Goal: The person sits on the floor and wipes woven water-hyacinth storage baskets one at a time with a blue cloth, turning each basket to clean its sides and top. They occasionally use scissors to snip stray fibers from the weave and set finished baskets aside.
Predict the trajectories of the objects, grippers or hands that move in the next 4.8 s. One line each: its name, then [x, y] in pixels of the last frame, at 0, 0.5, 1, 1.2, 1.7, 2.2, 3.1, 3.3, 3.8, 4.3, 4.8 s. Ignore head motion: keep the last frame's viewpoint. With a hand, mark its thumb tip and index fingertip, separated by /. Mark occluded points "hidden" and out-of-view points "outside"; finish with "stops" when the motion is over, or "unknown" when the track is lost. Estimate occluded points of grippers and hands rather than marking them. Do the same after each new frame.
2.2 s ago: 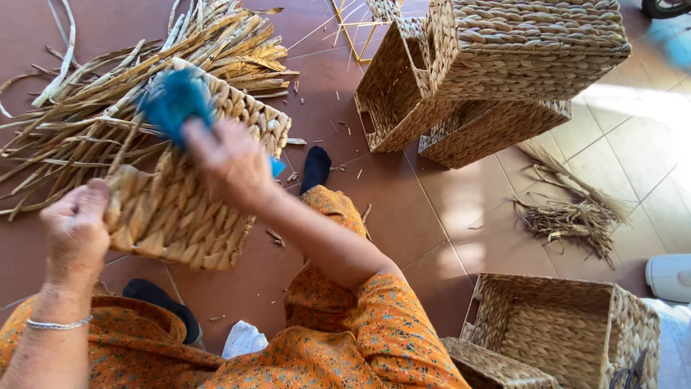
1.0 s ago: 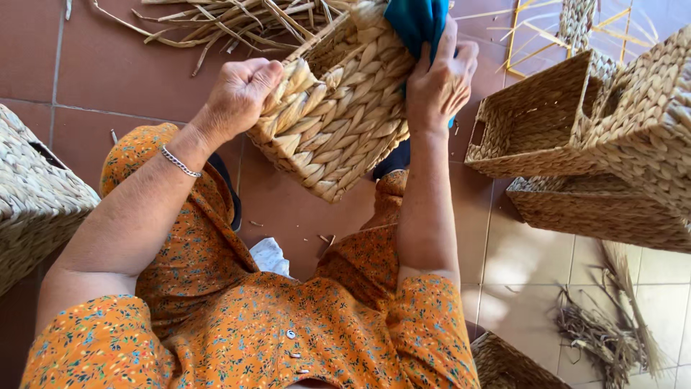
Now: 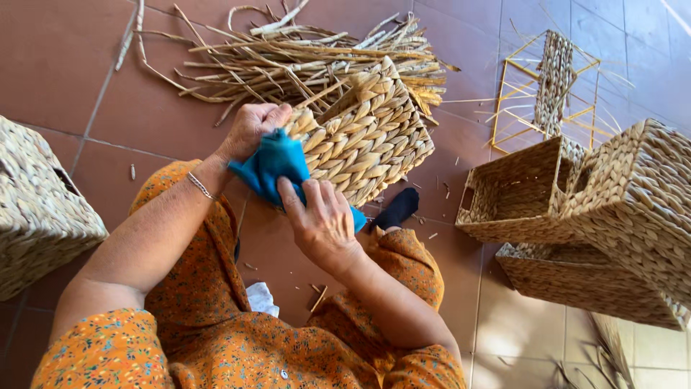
woven water-hyacinth basket: [356, 135] [329, 155] [333, 155] [338, 157] [336, 157] [329, 167] [336, 172] [351, 161] [324, 175] [335, 177] [330, 172]
blue cloth: [275, 168] [398, 101] [395, 102] [431, 105] [372, 116] [419, 134] [435, 140] [319, 161] [369, 133] [257, 224] [269, 190]
left hand: [287, 104]/[283, 127] [291, 119]/[293, 134] [291, 121]/[286, 143] [290, 126]/[288, 143] [284, 125]/[282, 140] [287, 151]/[285, 141] [315, 121]/[296, 142] [282, 168]/[271, 184] [256, 178]/[253, 182] [257, 172]/[249, 187] [256, 169]/[244, 189]
right hand: [301, 198]/[285, 173] [387, 139]/[398, 118] [404, 126]/[416, 107] [418, 130]/[437, 111] [390, 143]/[397, 122] [423, 151]/[433, 135] [424, 163]/[437, 143] [340, 198]/[329, 168] [382, 162]/[370, 137] [295, 233]/[276, 219] [306, 220]/[284, 200]

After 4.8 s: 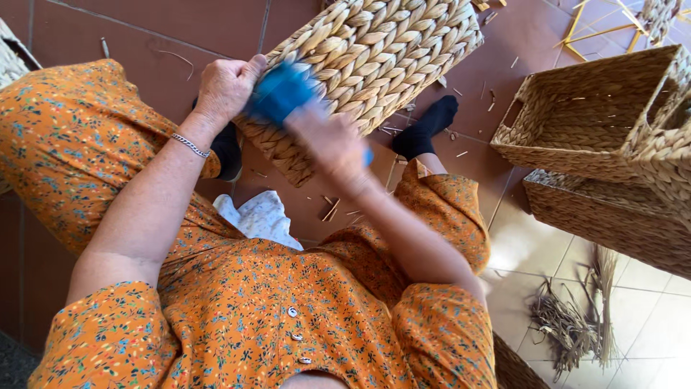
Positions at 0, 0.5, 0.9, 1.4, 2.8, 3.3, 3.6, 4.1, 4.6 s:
woven water-hyacinth basket: [356, 70] [344, 81] [361, 65] [360, 59] [320, 36] [260, 75] [303, 69] [324, 39] [334, 71]
blue cloth: [281, 95] [416, 17] [315, 69] [264, 118] [262, 83] [285, 100] [298, 110] [338, 43] [438, 14]
left hand: [263, 60]/[249, 86] [264, 65]/[253, 86] [265, 66]/[253, 90] [249, 51]/[257, 71] [198, 42]/[196, 62] [176, 31]/[167, 52] [173, 34]/[162, 55] [207, 46]/[206, 72] [246, 73]/[234, 83]
right hand: [326, 135]/[300, 110] [411, 76]/[411, 35] [362, 102]/[339, 78] [298, 142]/[272, 120] [263, 109]/[255, 75] unknown

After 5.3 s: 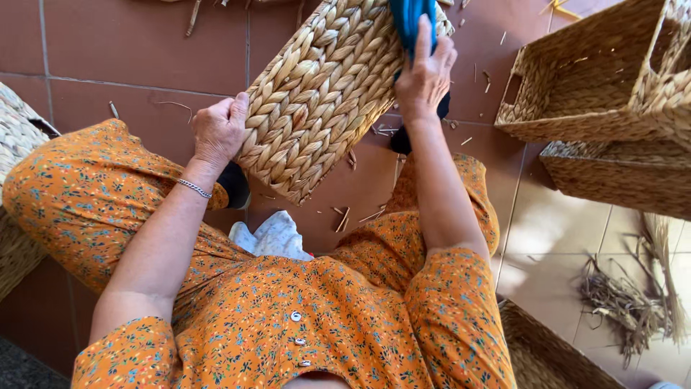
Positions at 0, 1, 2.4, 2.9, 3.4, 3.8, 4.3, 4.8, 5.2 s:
woven water-hyacinth basket: [329, 92] [335, 77] [344, 74] [328, 86] [336, 71] [343, 101] [336, 99] [333, 98] [320, 109]
blue cloth: [412, 24] [258, 157] [257, 136] [396, 2] [270, 123] [349, 63] [275, 146] [283, 134] [392, 18]
left hand: [242, 93]/[236, 114] [239, 91]/[236, 111] [221, 83]/[243, 104] [242, 88]/[248, 101] [238, 77]/[246, 95] [284, 106]/[281, 121] [261, 110]/[257, 123] [263, 117]/[255, 130] [256, 128]/[249, 141]
right hand: [409, 56]/[413, 15] [310, 179]/[279, 165] [297, 153]/[267, 138] [393, 42]/[419, 1] [303, 141]/[277, 123] [366, 89]/[365, 61] [311, 168]/[288, 151] [324, 158]/[300, 135] [409, 56]/[409, 16]

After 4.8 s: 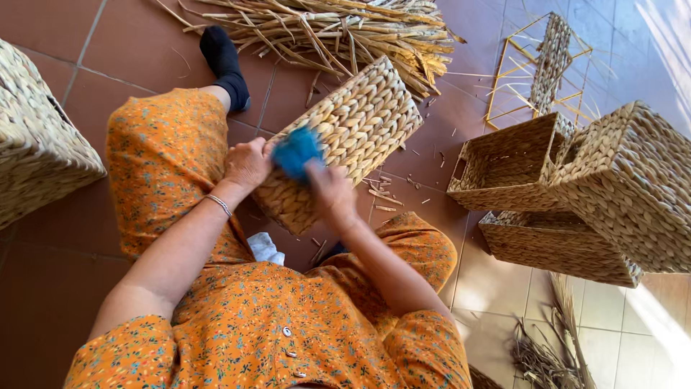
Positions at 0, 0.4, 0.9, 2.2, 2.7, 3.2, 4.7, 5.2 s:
woven water-hyacinth basket: [337, 138] [322, 147] [332, 134] [326, 135] [321, 145] [331, 137] [317, 153] [373, 132]
blue cloth: [297, 153] [390, 93] [269, 181] [286, 139] [403, 85] [301, 138] [412, 157] [462, 139]
left hand: [277, 141]/[264, 151] [266, 150]/[254, 161] [259, 134]/[254, 144] [258, 132]/[251, 142] [269, 134]/[258, 147] [264, 122]/[260, 144] [325, 75]/[315, 83] [313, 94]/[303, 108]
right hand: [324, 181]/[312, 156] [398, 121]/[403, 94] [299, 191]/[282, 173] [319, 169]/[303, 152] [393, 111]/[404, 88] [337, 153]/[323, 138] [431, 127]/[434, 131] [467, 132]/[480, 122]

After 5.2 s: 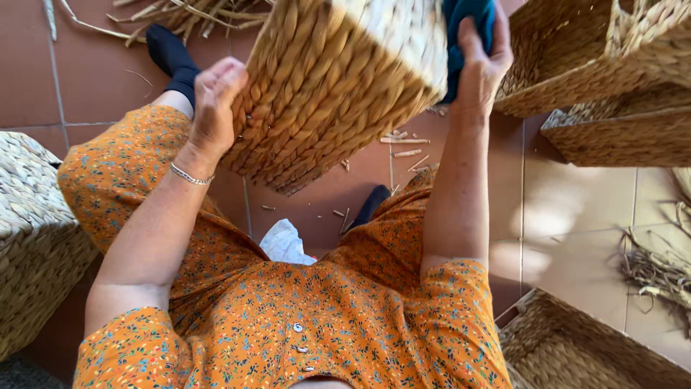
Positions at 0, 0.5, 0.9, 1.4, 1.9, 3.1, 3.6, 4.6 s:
woven water-hyacinth basket: [335, 81] [289, 82] [303, 56] [286, 81] [280, 84] [288, 67] [289, 59] [285, 87]
blue cloth: [464, 38] [362, 40] [242, 100] outside outside [242, 72] [230, 140] outside
left hand: [240, 67]/[242, 88] [221, 70]/[233, 58] [215, 94]/[241, 102] [220, 78]/[233, 104] [213, 72]/[236, 91] [215, 66]/[237, 61] [203, 60]/[220, 86] [207, 66]/[227, 77]
right hand: [468, 24]/[484, 1] [387, 78]/[391, 42] [307, 174]/[281, 133] outside outside [311, 83]/[272, 65] [294, 150]/[250, 139] outside

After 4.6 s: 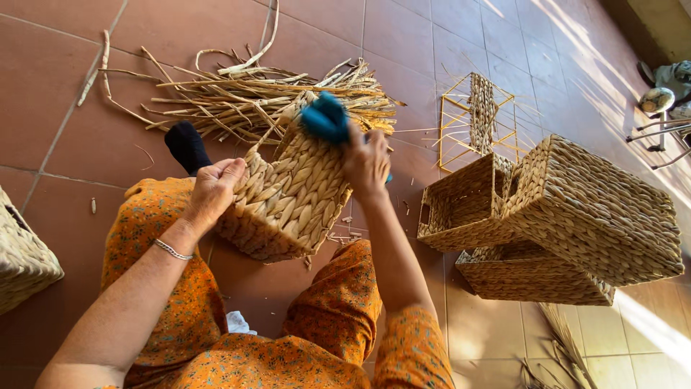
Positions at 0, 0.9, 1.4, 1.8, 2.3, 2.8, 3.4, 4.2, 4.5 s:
woven water-hyacinth basket: [292, 189] [297, 191] [294, 193] [304, 173] [295, 188] [295, 184] [295, 184] [292, 190] [311, 171]
blue cloth: [326, 119] [301, 98] [313, 105] [265, 198] [340, 121] [334, 110] [299, 144] [316, 102] [267, 172]
left hand: [240, 161]/[248, 172] [244, 164]/[254, 164] [254, 171]/[266, 170] [244, 163]/[254, 170] [244, 164]/[255, 173] [247, 166]/[258, 169] [248, 166]/[257, 167] [248, 174]/[260, 173] [241, 170]/[253, 183]
right hand: [345, 144]/[348, 122] [313, 132]/[312, 109] [333, 129]/[336, 107] [290, 227]/[276, 208] [347, 152]/[353, 135] [348, 132]/[356, 115] [334, 162]/[331, 147] [328, 117]/[334, 97] [292, 215]/[277, 191]

